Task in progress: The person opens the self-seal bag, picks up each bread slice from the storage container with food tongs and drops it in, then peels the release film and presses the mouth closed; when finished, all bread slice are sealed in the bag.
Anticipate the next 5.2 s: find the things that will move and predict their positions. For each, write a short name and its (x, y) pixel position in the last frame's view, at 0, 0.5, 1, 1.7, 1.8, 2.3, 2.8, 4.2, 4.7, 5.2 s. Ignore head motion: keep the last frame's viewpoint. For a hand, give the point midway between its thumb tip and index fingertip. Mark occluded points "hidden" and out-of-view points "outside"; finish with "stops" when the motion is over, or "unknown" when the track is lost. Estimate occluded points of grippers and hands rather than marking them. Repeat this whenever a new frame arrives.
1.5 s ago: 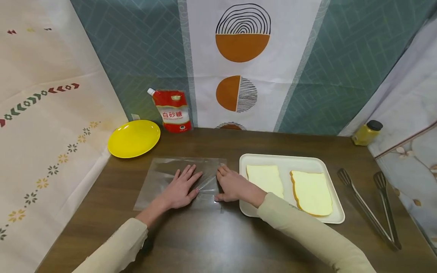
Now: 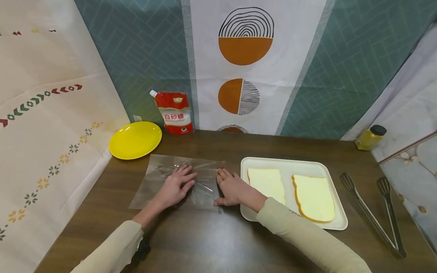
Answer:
left hand: (193, 179) (189, 173) (192, 173) (190, 173) stops
right hand: (213, 189) (213, 190) (214, 191) (207, 193) (207, 194) (223, 187) (327, 184) (377, 208) (380, 207) (376, 209)

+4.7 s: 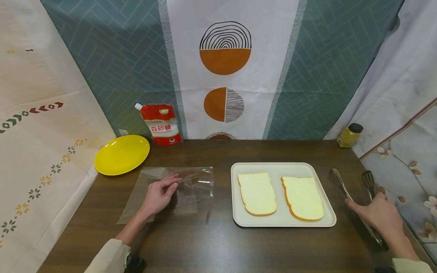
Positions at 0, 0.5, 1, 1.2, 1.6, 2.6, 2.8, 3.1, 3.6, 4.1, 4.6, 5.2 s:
metal food tongs: (366, 209) (360, 214) (342, 232) (334, 238) (326, 242) (320, 237) (320, 237) (321, 237) (320, 237) (323, 237) (328, 230) (314, 220)
white bread slice: (303, 198) (303, 198) (303, 198) (303, 198) (303, 198) (303, 198) (303, 198) (303, 198) (302, 198) (306, 195) (304, 189) (266, 191)
right hand: (363, 201) (359, 203) (340, 219) (332, 226) (324, 234) (315, 231) (314, 231) (315, 231) (315, 231) (318, 232) (323, 225) (298, 214)

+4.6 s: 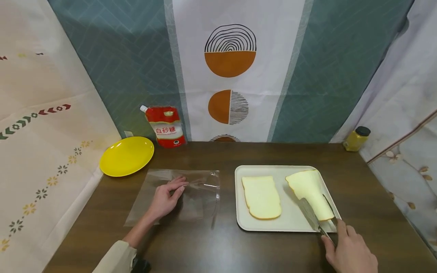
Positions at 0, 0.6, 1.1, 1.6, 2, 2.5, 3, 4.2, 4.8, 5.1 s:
metal food tongs: (335, 236) (321, 225) (291, 214) (272, 205) (264, 201) (253, 200) (243, 198) (231, 193) (227, 191) (227, 190)
white bread slice: (310, 193) (270, 194) (244, 198) (225, 197) (219, 197) (210, 196) (201, 195) (192, 192) stops
right hand: (330, 231) (303, 218) (276, 209) (259, 203) (251, 202) (241, 200) (230, 197) (219, 191) (215, 189) (216, 189)

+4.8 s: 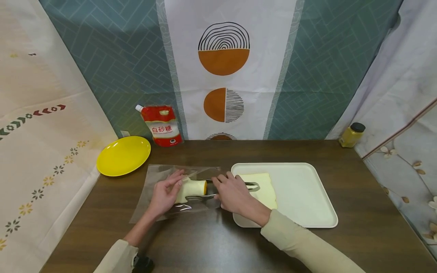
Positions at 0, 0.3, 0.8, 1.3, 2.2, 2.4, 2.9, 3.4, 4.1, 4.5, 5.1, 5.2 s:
metal food tongs: (223, 189) (223, 188) (220, 188) (217, 189) (213, 189) stops
white bread slice: (186, 189) (186, 189) (184, 189) (182, 188) stops
right hand: (211, 187) (212, 187) (209, 188) (206, 188) (202, 188) (202, 189) (202, 189) (201, 187) (202, 188) stops

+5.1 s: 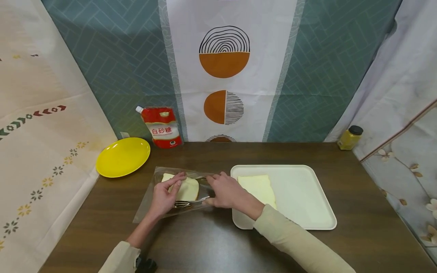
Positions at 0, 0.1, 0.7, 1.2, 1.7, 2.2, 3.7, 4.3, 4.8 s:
metal food tongs: (210, 192) (212, 192) (230, 194) (262, 201) (285, 221) (280, 235) (269, 230) (269, 230) (277, 228)
white bread slice: (257, 196) (257, 196) (257, 196) (257, 196) (257, 196) (257, 196) (257, 196) (257, 192) (254, 187)
right hand: (203, 191) (204, 191) (223, 196) (254, 196) (276, 217) (273, 227) (264, 227) (265, 228) (270, 219)

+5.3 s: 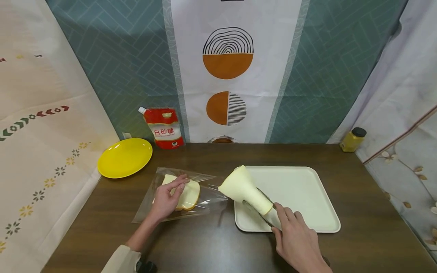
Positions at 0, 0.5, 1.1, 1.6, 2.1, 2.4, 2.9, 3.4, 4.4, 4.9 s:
metal food tongs: (283, 226) (283, 225) (274, 218) (270, 215) (259, 208) (252, 207) (240, 202) (235, 201) (227, 197) (222, 198)
white bread slice: (246, 190) (237, 195) (226, 200) (221, 201) (213, 197) (207, 197) (199, 196) (194, 194) (190, 192) (186, 191)
right hand: (273, 216) (269, 216) (260, 214) (255, 211) (245, 207) (239, 205) (228, 199) (222, 198) (216, 195) (212, 195)

